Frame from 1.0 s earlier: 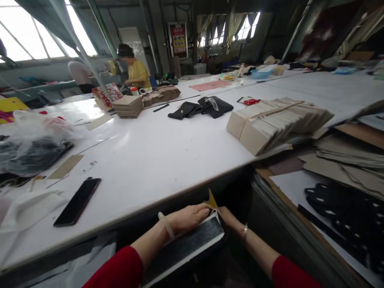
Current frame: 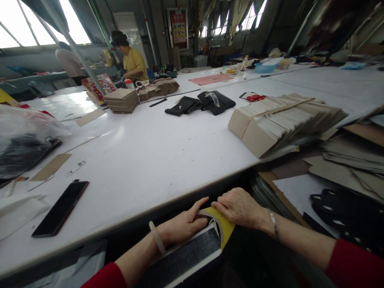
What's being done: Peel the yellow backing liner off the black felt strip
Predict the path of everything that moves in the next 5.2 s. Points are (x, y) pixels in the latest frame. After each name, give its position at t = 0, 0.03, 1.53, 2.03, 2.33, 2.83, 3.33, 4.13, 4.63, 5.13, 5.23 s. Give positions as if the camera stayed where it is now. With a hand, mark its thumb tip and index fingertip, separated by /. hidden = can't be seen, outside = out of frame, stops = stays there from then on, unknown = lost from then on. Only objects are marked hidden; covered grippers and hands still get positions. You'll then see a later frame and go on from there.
yellow forked scraper tool: (223, 222) (223, 222) (227, 230) (229, 236) (228, 243) (227, 249) (235, 225) (216, 211) (217, 211) (210, 214) (210, 220)
black bag with white-edged base: (186, 258) (186, 257) (186, 264) (184, 272) (180, 275) (178, 272) (180, 266) (189, 257) (205, 237) (180, 264) (175, 264)
left hand: (206, 222)/(208, 200) (206, 222)/(209, 202) (208, 225)/(216, 223) (210, 229)/(215, 230) (209, 230)/(219, 226) (206, 230)/(212, 229) (208, 231)/(213, 224) (207, 231)/(212, 236) (209, 230)/(208, 235) (195, 231)/(199, 226) (169, 228)/(175, 218)
right hand: (213, 203)/(225, 211) (213, 203)/(224, 210) (212, 207)/(224, 218) (214, 213)/(226, 223) (217, 219)/(225, 227) (219, 224)/(230, 237) (233, 208)/(222, 221) (209, 228)/(208, 222) (209, 224)/(209, 220) (205, 227)/(207, 223) (203, 234)/(205, 222)

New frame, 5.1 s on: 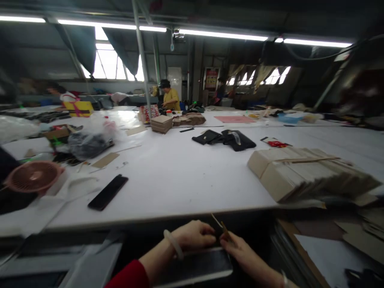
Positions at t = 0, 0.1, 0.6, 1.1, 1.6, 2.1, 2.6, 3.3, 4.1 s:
yellow forked scraper tool: (226, 234) (225, 240) (203, 243) (164, 245) (158, 245) (162, 245) (169, 254) (155, 232) (157, 237)
black bag with white-edged base: (195, 267) (191, 265) (189, 268) (186, 267) (179, 267) (178, 266) (181, 268) (180, 264) (183, 263)
left hand: (213, 239)/(215, 240) (193, 227)/(197, 225) (145, 262)/(159, 253) (143, 264)/(144, 248) (143, 267)/(139, 252) (144, 266)/(146, 253) (143, 264)/(153, 253) (147, 261)/(157, 251) (145, 261)/(158, 253)
right hand: (222, 241)/(221, 244) (219, 246)/(219, 242) (194, 237)/(206, 241) (150, 245)/(165, 238) (138, 250)/(154, 240) (141, 252)/(156, 240) (149, 254)/(165, 246) (150, 229)/(153, 242) (146, 251)/(153, 256)

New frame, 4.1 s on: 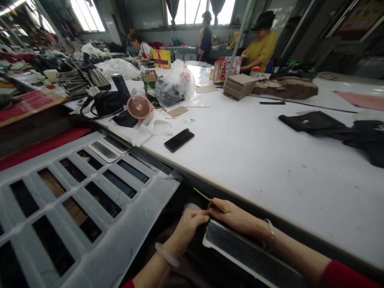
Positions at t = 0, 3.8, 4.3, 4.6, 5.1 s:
yellow forked scraper tool: (219, 206) hidden (228, 273) (273, 241) (324, 205)
black bag with white-edged base: (251, 256) (274, 264) (290, 276) (257, 262) (261, 267)
left hand: (208, 219)/(218, 221) (225, 199)/(233, 221) (249, 219)/(242, 196) (199, 204)/(207, 198) (204, 230)/(207, 212)

